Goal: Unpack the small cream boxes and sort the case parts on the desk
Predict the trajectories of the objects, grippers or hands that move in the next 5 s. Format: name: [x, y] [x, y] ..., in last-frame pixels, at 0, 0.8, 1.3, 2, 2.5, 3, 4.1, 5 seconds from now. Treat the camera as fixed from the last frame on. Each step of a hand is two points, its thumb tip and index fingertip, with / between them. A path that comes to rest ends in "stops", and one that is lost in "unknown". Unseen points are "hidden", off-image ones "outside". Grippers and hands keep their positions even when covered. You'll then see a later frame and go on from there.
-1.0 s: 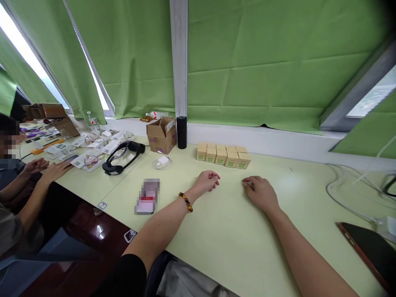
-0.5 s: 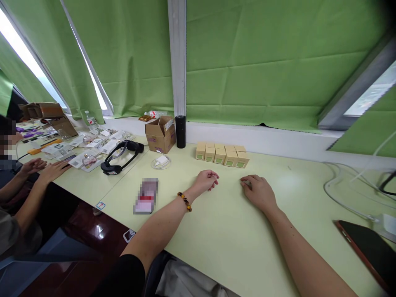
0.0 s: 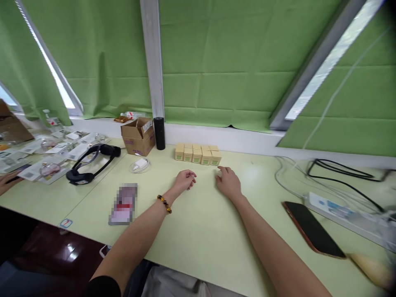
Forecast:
small cream cardboard box: [215, 158] [215, 157] [215, 162] [213, 177] [213, 180] [211, 181] [207, 182] [213, 183]
left hand: [194, 177]/[195, 178] [196, 176]/[196, 177] [195, 176]/[196, 177] [202, 182]/[202, 170] [198, 184]/[202, 172] [196, 184]/[201, 175] [206, 192]/[202, 183] [204, 188]/[211, 186]
right hand: [219, 176]/[219, 168] [216, 165]/[217, 154] [216, 167]/[219, 162] [213, 189]/[221, 172] [215, 188]/[222, 172] [216, 188]/[221, 172] [211, 190]/[215, 174] [214, 190]/[219, 171]

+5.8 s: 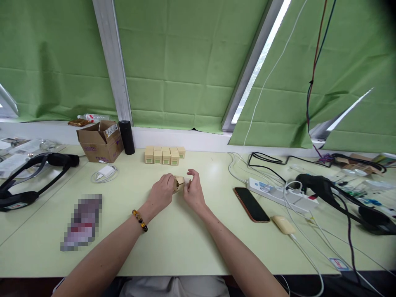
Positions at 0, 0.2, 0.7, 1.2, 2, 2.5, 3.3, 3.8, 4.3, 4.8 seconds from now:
small cream cardboard box: [179, 182] [178, 181] [178, 179] [176, 178] [176, 178] [178, 181] [167, 169] [170, 169] [178, 176] [182, 175]
green and white case: hidden hidden hidden [177, 181] [177, 181] [180, 182] [184, 183] [178, 189] [179, 192] [179, 192]
left hand: [170, 189]/[177, 181] [171, 187]/[176, 177] [171, 186]/[175, 179] [172, 185]/[175, 170] [172, 185]/[176, 170] [175, 189]/[183, 176] [164, 176]/[165, 164] [164, 169]/[164, 168] [171, 173]/[172, 171] [177, 185]/[175, 170]
right hand: [186, 186]/[188, 171] [187, 179]/[192, 170] [191, 176]/[197, 170] [189, 184]/[180, 172] [189, 182]/[182, 171] [183, 183]/[180, 181] [189, 177]/[190, 181] [181, 183]/[180, 185] [184, 178]/[178, 177] [189, 175]/[185, 175]

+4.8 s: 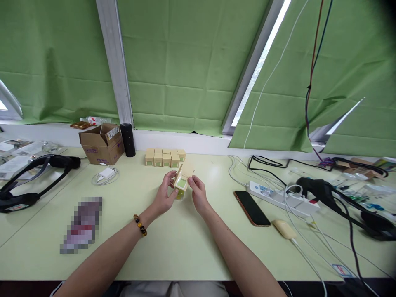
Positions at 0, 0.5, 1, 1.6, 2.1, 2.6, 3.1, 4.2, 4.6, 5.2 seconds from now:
left hand: [178, 188]/[176, 173] [177, 185]/[175, 173] [177, 190]/[174, 173] [177, 190]/[174, 172] [177, 190]/[174, 171] [177, 188]/[173, 171] [178, 183]/[174, 172] [168, 179]/[170, 169] [170, 180]/[172, 181] [169, 182]/[171, 172]
right hand: [189, 177]/[185, 178] [186, 180]/[183, 176] [183, 182]/[181, 177] [183, 182]/[182, 178] [183, 182]/[182, 178] [182, 182]/[182, 178] [189, 176]/[188, 179] [189, 176]/[187, 178] [192, 175]/[189, 178] [188, 177]/[188, 175]

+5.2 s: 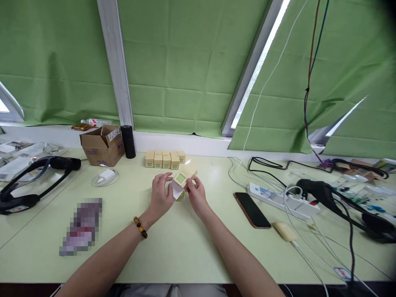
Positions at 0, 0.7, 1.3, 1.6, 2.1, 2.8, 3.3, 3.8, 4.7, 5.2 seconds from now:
small cream cardboard box: [183, 180] [184, 180] [185, 182] [184, 181] [181, 182] [151, 173] [148, 177] [143, 178] stops
left hand: [170, 184]/[171, 174] [176, 187]/[174, 176] [176, 186]/[173, 187] [172, 184]/[173, 186] [169, 187]/[170, 189] [144, 173]/[140, 172] [146, 183]/[145, 173] [154, 188]/[147, 180] [166, 193]/[170, 184] [172, 193]/[175, 189]
right hand: [188, 179]/[188, 177] [188, 178]/[185, 178] [186, 181]/[185, 183] [197, 182]/[193, 177] [189, 183]/[191, 179] [191, 181]/[189, 180] [191, 181]/[189, 180] [190, 181]/[188, 181] [178, 199]/[180, 184] [172, 202]/[172, 188]

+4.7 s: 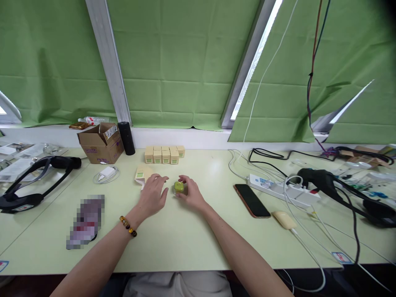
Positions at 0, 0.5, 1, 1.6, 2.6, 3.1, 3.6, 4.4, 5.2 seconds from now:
green and white case: [179, 187] [174, 189] [171, 186] [168, 182] [173, 182] [169, 186] [160, 181] stops
clear plastic case cover: hidden hidden hidden [172, 181] [176, 184] [172, 189] [174, 186] [181, 182] [202, 171]
left hand: [166, 188]/[169, 179] [172, 187]/[174, 183] [168, 183]/[169, 183] [170, 188]/[166, 178] [168, 183]/[169, 179] [169, 181]/[171, 184] [159, 175]/[158, 181] stops
right hand: [178, 193]/[179, 178] [172, 196]/[172, 182] [170, 193]/[174, 182] [179, 190]/[184, 176] [178, 186]/[178, 179] [174, 187]/[172, 185] [178, 184]/[175, 183] [182, 187]/[188, 175] [199, 173]/[203, 169]

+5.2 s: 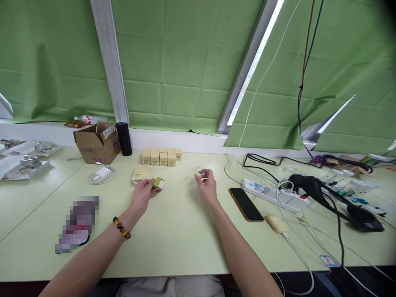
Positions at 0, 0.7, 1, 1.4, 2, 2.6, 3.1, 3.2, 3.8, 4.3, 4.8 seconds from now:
green and white case: [158, 183] [159, 183] [160, 183] [167, 186] [178, 189] [172, 189] [173, 189] [173, 191] [177, 187] [175, 189] [171, 186]
left hand: [156, 178]/[154, 184] [156, 178]/[153, 184] [158, 180]/[156, 183] [162, 180]/[163, 184] [165, 185]/[163, 179] [172, 196]/[172, 183] [170, 188]/[169, 182] [171, 188]/[169, 184] [165, 187]/[165, 178] [169, 194]/[176, 183] [164, 190]/[171, 183]
right hand: [196, 176]/[199, 173] [200, 183]/[199, 171] [191, 183]/[190, 173] [167, 193]/[172, 184] [175, 192]/[177, 182] [180, 191]/[182, 181] [176, 195]/[173, 183] [175, 195]/[170, 186] [176, 187]/[177, 181] [172, 194]/[171, 183] [173, 192]/[171, 180]

